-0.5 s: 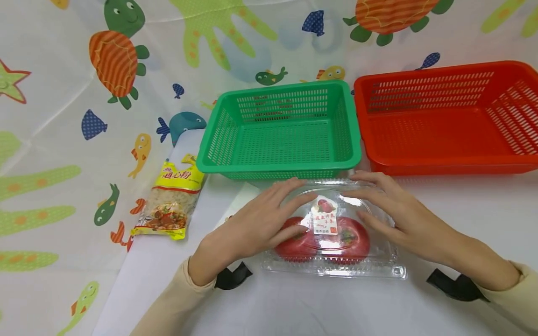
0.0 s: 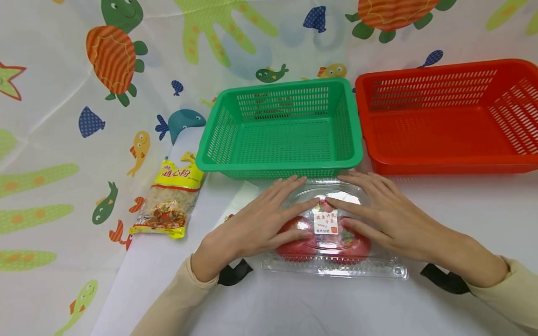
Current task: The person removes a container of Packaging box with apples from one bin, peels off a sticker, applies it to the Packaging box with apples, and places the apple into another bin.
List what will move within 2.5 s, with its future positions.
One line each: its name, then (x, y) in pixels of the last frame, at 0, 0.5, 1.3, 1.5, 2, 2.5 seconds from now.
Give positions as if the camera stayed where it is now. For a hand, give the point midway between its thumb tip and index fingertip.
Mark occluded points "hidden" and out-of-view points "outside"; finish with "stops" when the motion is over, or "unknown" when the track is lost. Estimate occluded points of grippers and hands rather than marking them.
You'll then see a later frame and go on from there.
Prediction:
left hand: (309, 219) (310, 227) (311, 216) (313, 213) (291, 197) unknown
right hand: (331, 216) (332, 223) (332, 217) (331, 215) (355, 200) unknown

